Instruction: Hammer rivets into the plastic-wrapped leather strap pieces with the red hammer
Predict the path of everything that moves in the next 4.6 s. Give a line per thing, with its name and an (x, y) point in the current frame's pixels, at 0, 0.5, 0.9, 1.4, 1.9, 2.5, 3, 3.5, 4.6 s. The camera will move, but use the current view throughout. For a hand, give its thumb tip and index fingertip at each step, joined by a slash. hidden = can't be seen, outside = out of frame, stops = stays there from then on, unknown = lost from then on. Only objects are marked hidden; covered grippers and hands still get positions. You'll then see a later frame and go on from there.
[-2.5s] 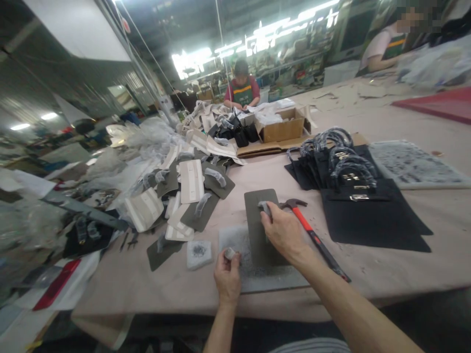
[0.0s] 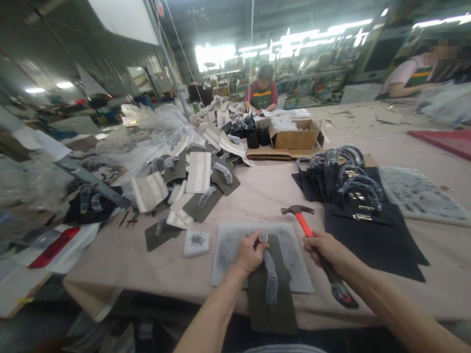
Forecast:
red claw hammer: (312, 238) (333, 228) (326, 236) (319, 247) (313, 248) (313, 248) (313, 248) (312, 248) (314, 271)
metal rivet punch: (263, 238) (263, 237) (263, 238) (263, 239) (262, 238) (242, 223) (260, 232) (263, 233) (270, 242)
olive panel with wrapped strap: (271, 282) (271, 282) (271, 282) (271, 282) (270, 279) (273, 267) (274, 280) (277, 282) (277, 282)
left hand: (266, 243)/(267, 241) (265, 244)/(267, 241) (265, 244)/(267, 242) (266, 245)/(268, 239) (268, 244)/(267, 242) (252, 226)/(248, 222) (267, 235)/(266, 233) (269, 236)/(269, 234) (274, 244)/(277, 240)
right hand: (304, 235)/(306, 241) (322, 247)/(326, 255) (315, 252)/(319, 260) (316, 245)/(316, 252) (277, 286)/(261, 272) (271, 260)/(271, 250) (272, 269)/(270, 258) (317, 262)/(319, 263) (327, 281)/(332, 290)

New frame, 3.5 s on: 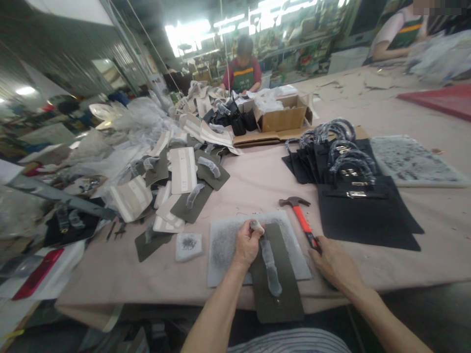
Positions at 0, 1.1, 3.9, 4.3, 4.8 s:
red claw hammer: (308, 232) (309, 260) (306, 229) stops
metal rivet punch: (255, 226) (263, 234) (232, 234) (235, 227) (255, 223)
olive panel with wrapped strap: (212, 170) (212, 170) (259, 213) (271, 265) (272, 270)
left hand: (261, 228)/(262, 226) (268, 236)/(270, 231) (232, 231)/(235, 229) (243, 229)/(239, 224) (262, 225)/(261, 223)
right hand: (313, 246)/(316, 246) (323, 271)/(329, 277) (256, 198)/(255, 191) (268, 268)/(268, 251) (269, 268)/(266, 254)

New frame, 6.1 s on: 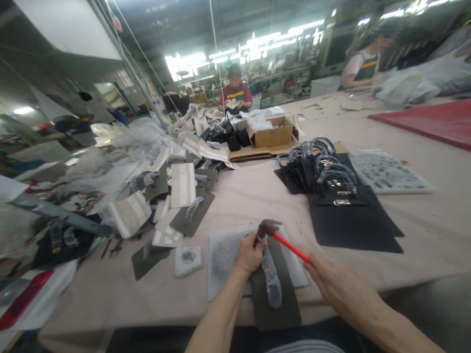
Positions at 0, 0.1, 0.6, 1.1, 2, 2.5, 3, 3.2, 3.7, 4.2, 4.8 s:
red claw hammer: (303, 257) (308, 252) (309, 255) (304, 238) (304, 238) (304, 238) (303, 242) (299, 238) (319, 230) (307, 251) (295, 241)
metal rivet punch: (261, 238) (262, 239) (262, 237) (262, 235) (248, 234) (248, 235) (252, 237) (254, 237) (257, 238) (258, 240) (245, 233)
left hand: (264, 242)/(267, 239) (264, 242)/(267, 239) (265, 243)/(268, 238) (267, 240)/(264, 235) (255, 237)/(254, 234) (255, 236)/(255, 236) (258, 240)/(258, 239) (259, 241)/(259, 240) (260, 243)/(262, 242) (261, 245)/(263, 242) (256, 236)/(253, 234)
right hand: (308, 259)/(312, 266) (313, 256)/(319, 264) (310, 264)/(313, 270) (282, 278)/(265, 268) (262, 269)/(265, 261) (272, 257)/(271, 255) (304, 249)/(305, 249) (293, 239)/(297, 245) (316, 245)/(324, 252) (309, 256)/(312, 265) (263, 274)/(260, 261)

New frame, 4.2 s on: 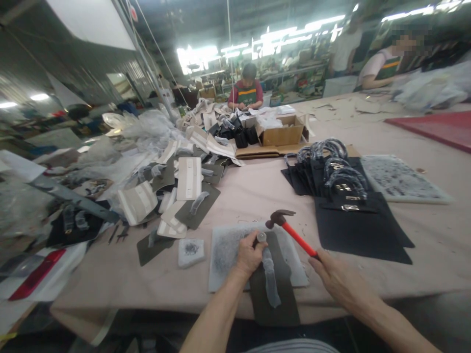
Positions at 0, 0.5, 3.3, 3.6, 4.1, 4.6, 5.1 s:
red claw hammer: (310, 252) (298, 242) (298, 242) (298, 242) (298, 242) (299, 244) (304, 238)
metal rivet punch: (261, 238) (249, 230) (229, 241) (230, 239) (253, 228) (255, 228) (260, 231)
olive panel with wrapped strap: (197, 207) (197, 207) hidden (271, 271) (274, 273) stops
left hand: (264, 243)/(266, 240) (259, 233)/(256, 231) (235, 240)/(234, 241) (237, 238)/(236, 236) (261, 229)/(259, 227) (261, 230)/(260, 229) (264, 236)/(265, 233)
right hand: (312, 258)/(315, 266) (264, 271)/(262, 259) unknown

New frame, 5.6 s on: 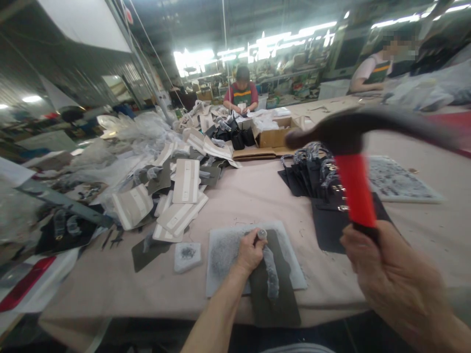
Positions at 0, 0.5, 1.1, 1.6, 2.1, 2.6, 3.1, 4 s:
red claw hammer: (364, 226) (329, 235) (309, 241) (309, 241) (309, 241) (304, 246) (314, 254) (309, 245)
metal rivet punch: (262, 234) (261, 237) (242, 226) (247, 232) (258, 233) (263, 235) (269, 240) (269, 241)
olive panel with wrapped strap: (273, 278) (273, 278) (265, 280) (277, 279) (281, 285) stops
left hand: (264, 241)/(266, 240) (264, 242)/(266, 240) (250, 225)/(247, 226) (256, 234)/(253, 231) (266, 236)/(264, 233) (269, 240)/(268, 236) (271, 246)/(272, 244) (272, 248)/(273, 247)

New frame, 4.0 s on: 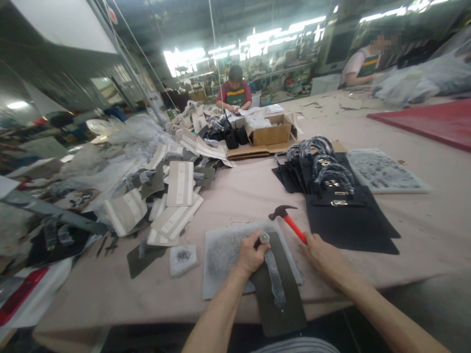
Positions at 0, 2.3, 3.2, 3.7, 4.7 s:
red claw hammer: (304, 240) hidden (300, 232) (301, 232) (345, 204)
metal rivet punch: (264, 238) (236, 242) (245, 227) (245, 227) (252, 230)
cream-backed olive panel with wrapped strap: (180, 183) (180, 180) (262, 274) stops
left hand: (268, 245)/(269, 243) (237, 246)/(235, 239) (251, 227)/(249, 225) (251, 230)/(249, 228) (256, 237)/(258, 235)
right hand: (302, 243)/(304, 242) (186, 175)/(189, 178) (282, 267)/(265, 258) (306, 245)/(308, 236) (316, 212)/(320, 218)

